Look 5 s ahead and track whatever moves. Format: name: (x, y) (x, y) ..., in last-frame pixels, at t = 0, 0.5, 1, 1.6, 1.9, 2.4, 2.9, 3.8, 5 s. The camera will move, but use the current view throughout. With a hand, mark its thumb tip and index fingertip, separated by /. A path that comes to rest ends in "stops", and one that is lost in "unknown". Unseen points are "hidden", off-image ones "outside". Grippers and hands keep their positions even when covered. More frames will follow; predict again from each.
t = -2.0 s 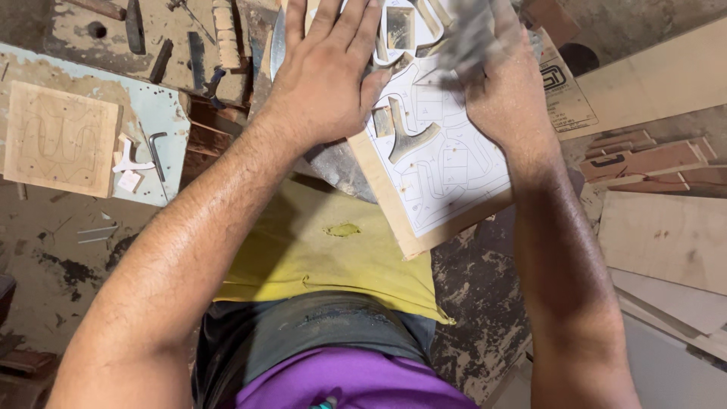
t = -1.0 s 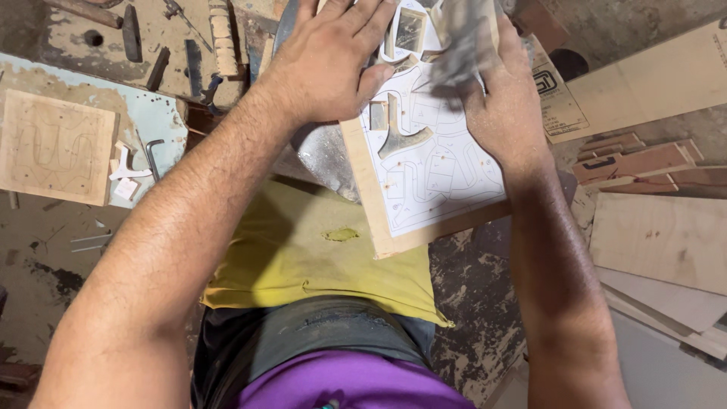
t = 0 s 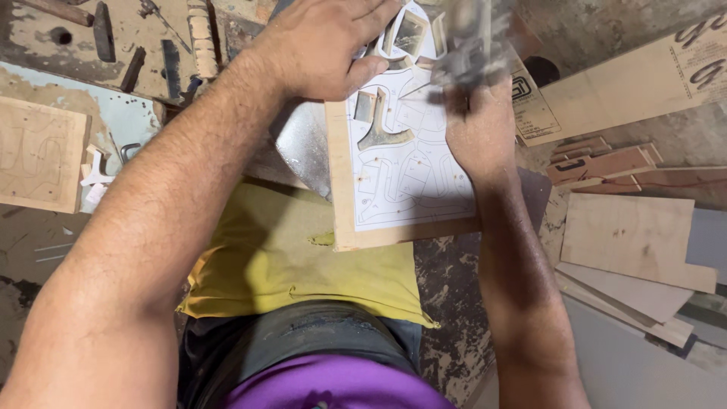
wooden board with white paper pattern: (406, 111) (405, 109) (406, 106) (409, 103) (407, 102) (407, 101) (406, 100) (410, 95) (408, 91)
left hand: (380, 70)/outside (378, 75)/(355, 10) (381, 61)/outside (384, 56)/outside (382, 56)/outside (382, 53)/outside (382, 51)/outside (385, 47)/outside (380, 45)/(391, 7)
right hand: (454, 88)/(473, 45) (451, 85)/(473, 36) (455, 81)/(470, 44) (454, 83)/(482, 30) (460, 83)/(473, 47) (458, 87)/(482, 28) (463, 84)/(479, 40) (464, 77)/(482, 25) (494, 62)/(512, 30)

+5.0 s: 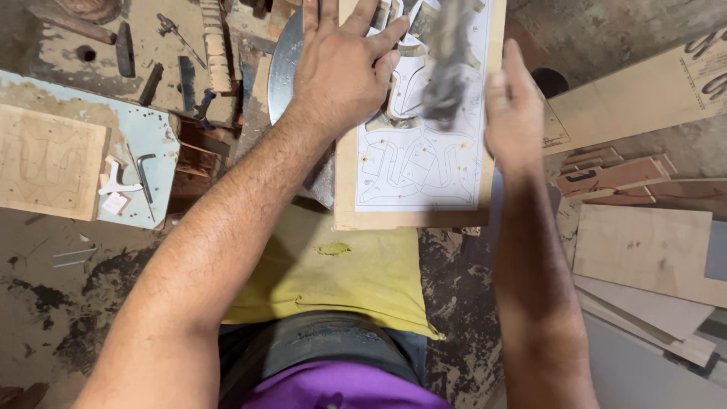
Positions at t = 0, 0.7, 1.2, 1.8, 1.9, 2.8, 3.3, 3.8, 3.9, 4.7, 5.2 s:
wooden board with white paper pattern: (418, 100) (422, 96) (421, 100) (420, 116) (422, 115) (408, 121) (396, 117) stops
small wooden cut-out piece: hidden hidden hidden hidden hidden (112, 167) (100, 159) stops
left hand: (393, 57)/(403, 22) (394, 55)/(405, 24) (390, 63)/(399, 33) (392, 62)/(388, 28) (361, 21)/outside (123, 159)/(113, 160) (112, 205)/(87, 205) (152, 113)/(135, 96) (219, 95)/(207, 73) (411, 91)/(391, 87) (402, 97)/(384, 81)
right hand: (500, 75)/(516, 45) (463, 154)/(470, 137) (499, 171)/(458, 174) (481, 196)/(458, 172) (481, 197)/(457, 174) (491, 206)/(467, 193) (556, 189)/(542, 183) (537, 55)/(562, 36) unknown

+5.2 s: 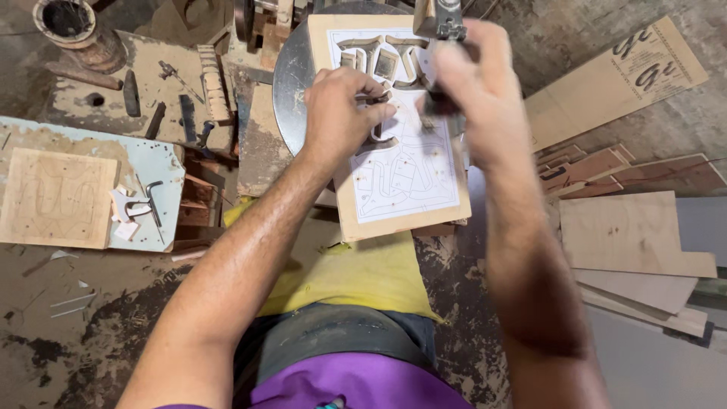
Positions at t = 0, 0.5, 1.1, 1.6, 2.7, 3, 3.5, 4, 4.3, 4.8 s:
wooden board with white paper pattern: (389, 123) (401, 129) (407, 132) (407, 135) (417, 117) (413, 112) (413, 117) (411, 118) stops
left hand: (392, 109)/(376, 97) (359, 234)/(332, 219) (328, 212)/(330, 215) (320, 208)/(322, 208) (294, 184)/(311, 177) (295, 177)/(309, 169) (297, 179)/(310, 172) (297, 180)/(309, 173) (298, 182)/(308, 175) (292, 179)/(303, 172)
right hand: (457, 50)/(449, 44) (635, 50)/(566, 34) (444, 139)/(453, 92) (400, 193)/(403, 131) (509, 152)/(450, 115) (486, 148)/(441, 109) (469, 162)/(432, 111) (472, 160)/(435, 109) (482, 151)/(444, 101) (466, 148)/(436, 110)

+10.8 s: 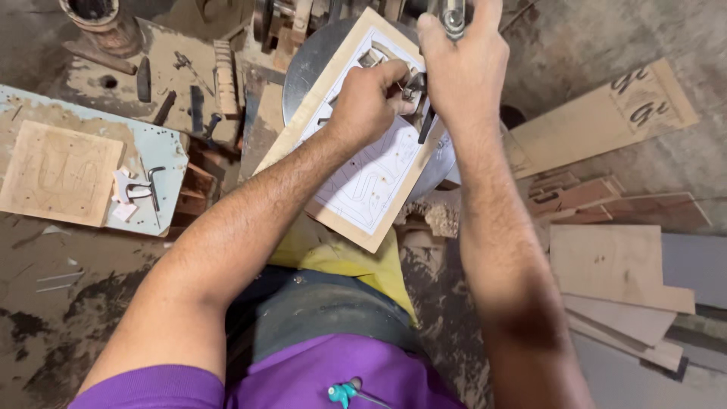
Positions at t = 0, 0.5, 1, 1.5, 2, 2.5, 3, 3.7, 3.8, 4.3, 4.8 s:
wooden board with white paper pattern: (366, 131) (366, 131) (392, 122) (391, 114) stops
left hand: (416, 108)/(405, 86) (413, 95)/(417, 62) (388, 124)/(371, 72) (388, 91)/(392, 51) (395, 96)/(396, 47) (403, 101)/(407, 52) (407, 99)/(409, 48) (407, 101)/(409, 49) (409, 100)/(407, 52) (413, 99)/(409, 55) (415, 99)/(405, 61)
right hand: (430, 20)/outside (460, 29)/(498, 11) (478, 47)/(494, 36) (480, 147)/(488, 142) (453, 172)/(456, 154) (436, 168)/(481, 137) (427, 171)/(477, 130) (430, 171)/(478, 130) stops

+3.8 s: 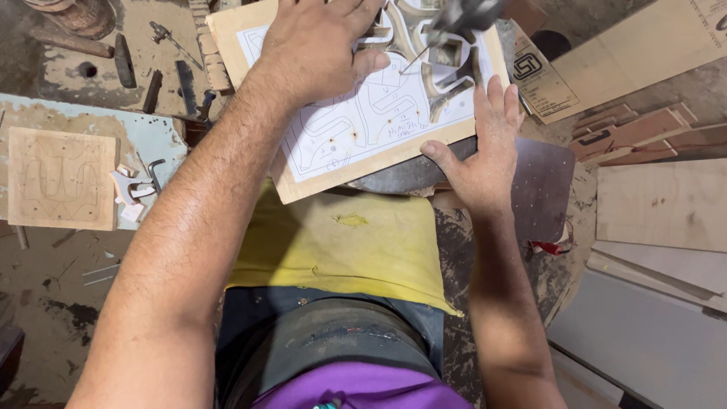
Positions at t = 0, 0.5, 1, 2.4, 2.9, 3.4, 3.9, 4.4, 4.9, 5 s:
wooden board with white paper pattern: (359, 82) (360, 78) (361, 82) (366, 78) (371, 80) (398, 89) (392, 97) stops
left hand: (385, 63)/outside (389, 62)/(379, 3) (390, 62)/(375, 11) (388, 59)/outside (387, 63)/outside (366, 108)/(324, 47) (352, 110)/(327, 56) (362, 82)/(343, 30) (360, 78)/(343, 25) (360, 77)/(343, 23)
right hand: (420, 148)/(480, 89) (422, 148)/(482, 93) (424, 147)/(483, 90) (425, 143)/(483, 84) (428, 146)/(472, 100) (452, 116)/(466, 72) (453, 81)/(455, 45) (457, 75)/(455, 39) (453, 77)/(452, 37) (455, 75)/(458, 26)

